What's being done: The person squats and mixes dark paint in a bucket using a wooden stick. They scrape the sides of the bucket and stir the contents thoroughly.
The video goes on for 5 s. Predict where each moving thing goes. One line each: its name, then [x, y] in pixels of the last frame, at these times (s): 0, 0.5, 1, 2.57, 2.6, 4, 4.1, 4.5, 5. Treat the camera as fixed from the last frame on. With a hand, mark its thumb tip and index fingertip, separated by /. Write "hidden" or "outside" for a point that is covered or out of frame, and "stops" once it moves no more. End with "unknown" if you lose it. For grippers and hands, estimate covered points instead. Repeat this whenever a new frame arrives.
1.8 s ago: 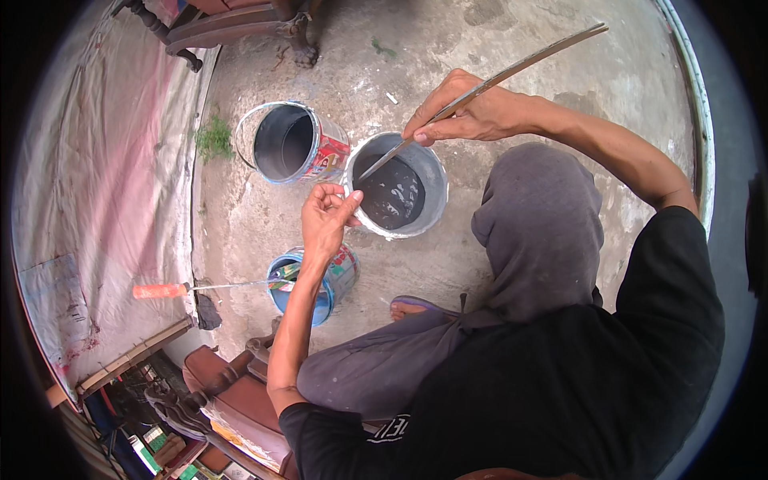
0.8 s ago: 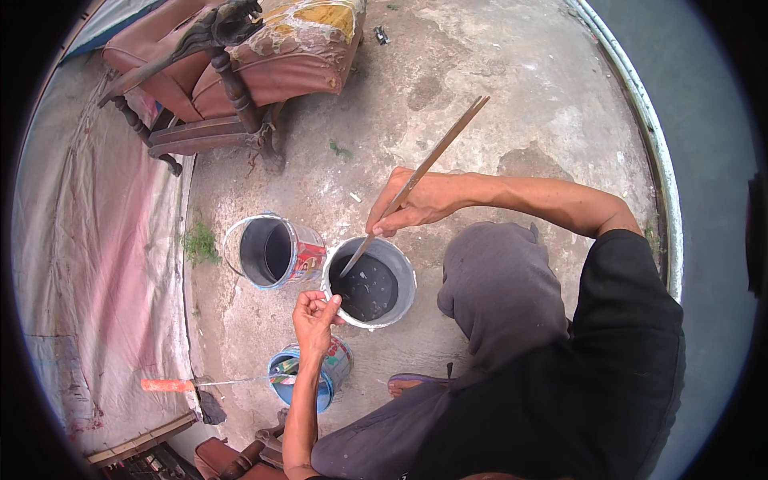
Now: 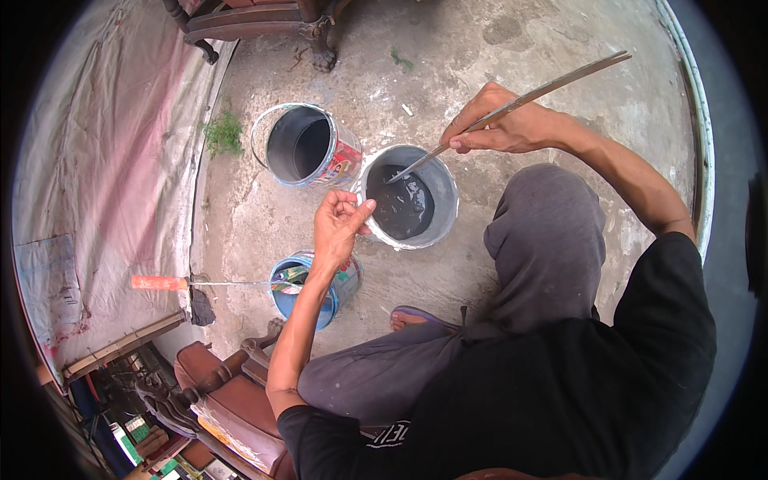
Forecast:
right hand: [457, 145]/[447, 142] [458, 137]/[450, 132] [453, 137]/[445, 134] [461, 161]/[453, 158] [458, 156]/[449, 153] [443, 153]/[433, 151] [453, 161]/[445, 159] [445, 151]/[431, 147] [448, 154]/[440, 153]

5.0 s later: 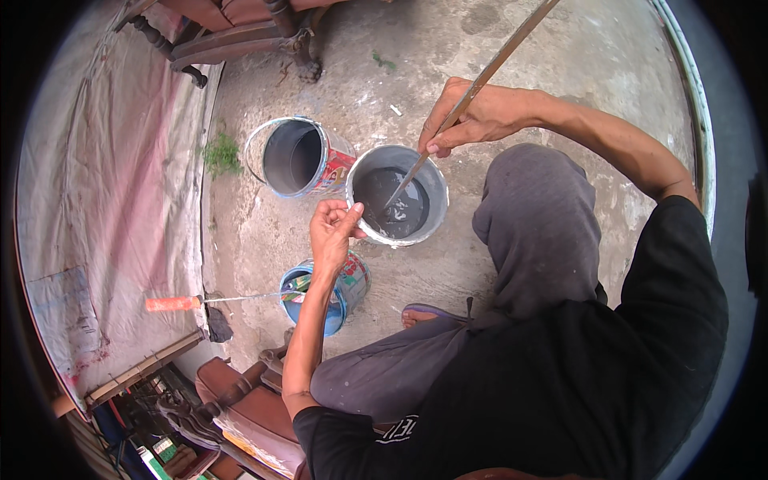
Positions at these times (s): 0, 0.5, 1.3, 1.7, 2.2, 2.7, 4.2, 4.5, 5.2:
right hand: [432, 150]/[425, 150] [444, 159]/[437, 157] [422, 149]/[411, 148] [438, 158]/[432, 158] [444, 160]/[439, 160] [441, 166]/[434, 164] [427, 140]/[423, 141] [448, 149]/[443, 147] [444, 147]/[439, 152]

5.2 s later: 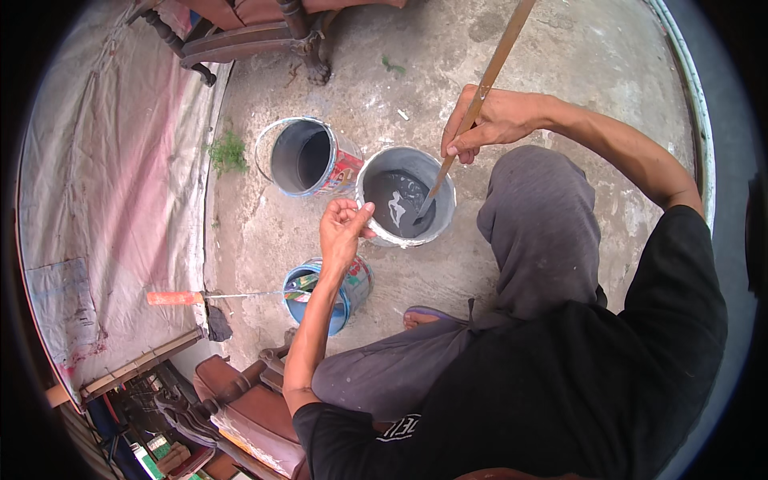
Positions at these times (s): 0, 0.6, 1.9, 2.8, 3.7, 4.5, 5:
long wooden stirring stick: [476, 103] [479, 103] [454, 116] [474, 116] [455, 119] [451, 120] [453, 110]
left hand: [370, 204]/[358, 203] [374, 205]/[359, 204] [386, 188]/[368, 192] [382, 192]/[368, 195] [355, 207]/[347, 208] stops
right hand: [451, 149]/[446, 154] [449, 151]/[442, 152] [448, 125]/[446, 123] [456, 136]/[452, 132] [433, 160]/[424, 159] [422, 171]/[414, 168] [422, 160]/[413, 157]

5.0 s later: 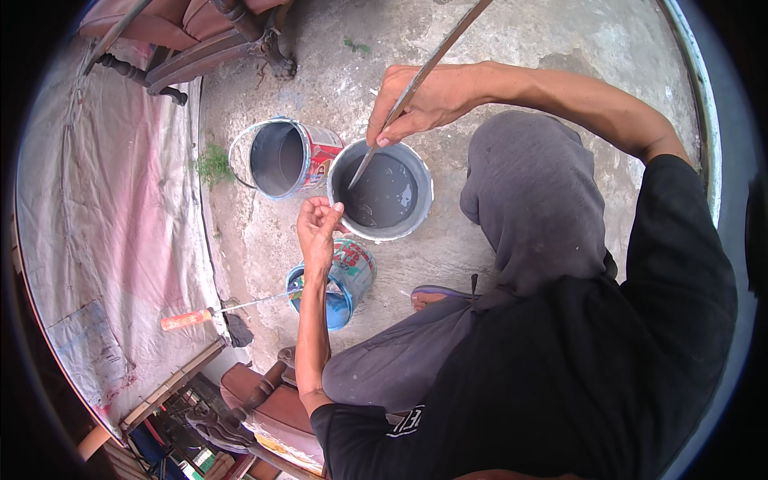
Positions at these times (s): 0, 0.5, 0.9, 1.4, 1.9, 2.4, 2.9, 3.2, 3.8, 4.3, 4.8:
long wooden stirring stick: [414, 84] [423, 81] [425, 92] [427, 121] [415, 101] [393, 120] [416, 88] [418, 70] [464, 54] [458, 57] [467, 64]
white-rimmed bucket of gray paint: [379, 190] [382, 189] [371, 200] [382, 186] [371, 182] [364, 186] [376, 186] [385, 187] [391, 180] stops
left hand: [338, 203]/[329, 200] [342, 203]/[332, 200] [336, 217]/[326, 208] [353, 195]/[340, 194] [338, 196]/[329, 195] [323, 188]/[328, 194] [342, 182]/[340, 192] [356, 185]/[348, 193] [363, 195]/[354, 203] stops
right hand: [387, 145]/[380, 142] [396, 139]/[389, 138] [403, 141]/[393, 139] [420, 142]/[417, 136] [406, 151]/[396, 149] [391, 158]/[383, 156] [400, 131]/[398, 127] [396, 110]/[394, 107] [431, 100]/[432, 101] [426, 102]/[425, 105] [431, 119]/[430, 121]

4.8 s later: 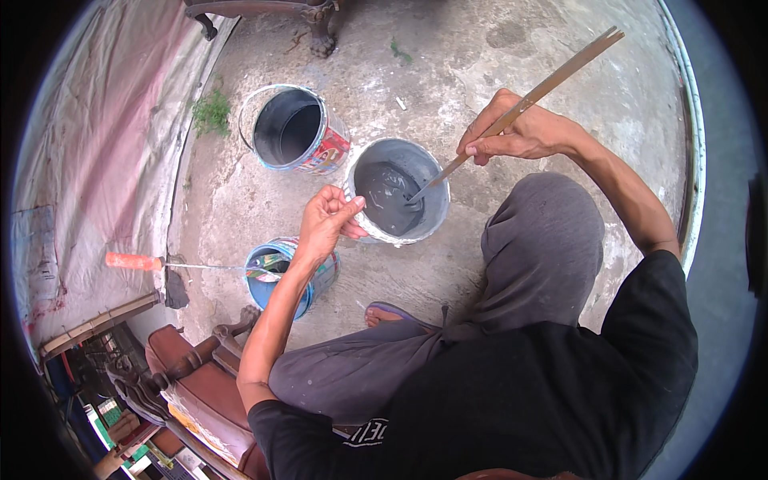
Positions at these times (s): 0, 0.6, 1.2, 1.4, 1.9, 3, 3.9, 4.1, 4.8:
long wooden stirring stick: [516, 112] [515, 112] [505, 102] [496, 102] [478, 112] [473, 113] [469, 131] [478, 128] [470, 129]
white-rimmed bucket of gray paint: [395, 192] [393, 192] [389, 192] [386, 191] [385, 190] [377, 195] [373, 198] [375, 196] [365, 199]
left hand: [361, 198]/[347, 202] [359, 198]/[345, 202] [348, 195]/[340, 202] [346, 193]/[337, 201] [343, 192]/[336, 199] [335, 199]/[328, 201] [330, 203]/[325, 205] [332, 200]/[326, 202] [322, 205]/[319, 203]
right hand: [466, 147]/[460, 148] [465, 152]/[458, 153] [454, 144]/[451, 144] [448, 141]/[442, 142] [442, 150]/[440, 146] [420, 153]/[413, 153] [432, 172]/[422, 170] [425, 170]/[409, 163] [434, 168]/[425, 168]

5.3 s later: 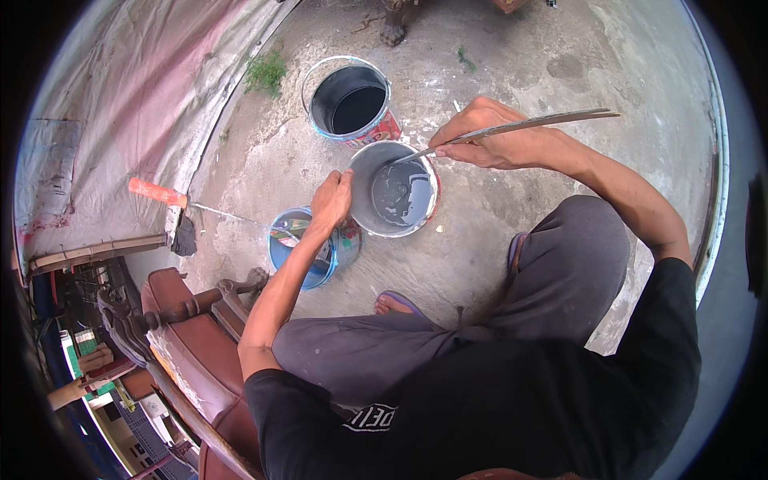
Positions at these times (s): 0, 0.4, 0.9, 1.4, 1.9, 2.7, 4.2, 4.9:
long wooden stirring stick: [504, 128] [499, 143] [545, 126] [556, 130] [563, 137] [564, 140] [564, 131] [559, 128]
white-rimmed bucket of gray paint: [392, 188] [407, 183] [430, 186] [437, 186] [436, 201] [437, 190] [433, 186] [429, 185]
left hand: [350, 172]/[342, 184] [365, 164]/[361, 180] [395, 170]/[385, 179] [402, 177]/[392, 184] [397, 193]/[387, 204] [399, 183]/[391, 196] [396, 176]/[389, 190] [391, 172]/[387, 187]
right hand: [444, 154]/[438, 149] [460, 180]/[446, 175] [511, 136]/[504, 133] [519, 143]/[511, 141] [514, 153]/[506, 147] [521, 161]/[513, 160] [516, 163]/[509, 159] [509, 154]/[502, 152]

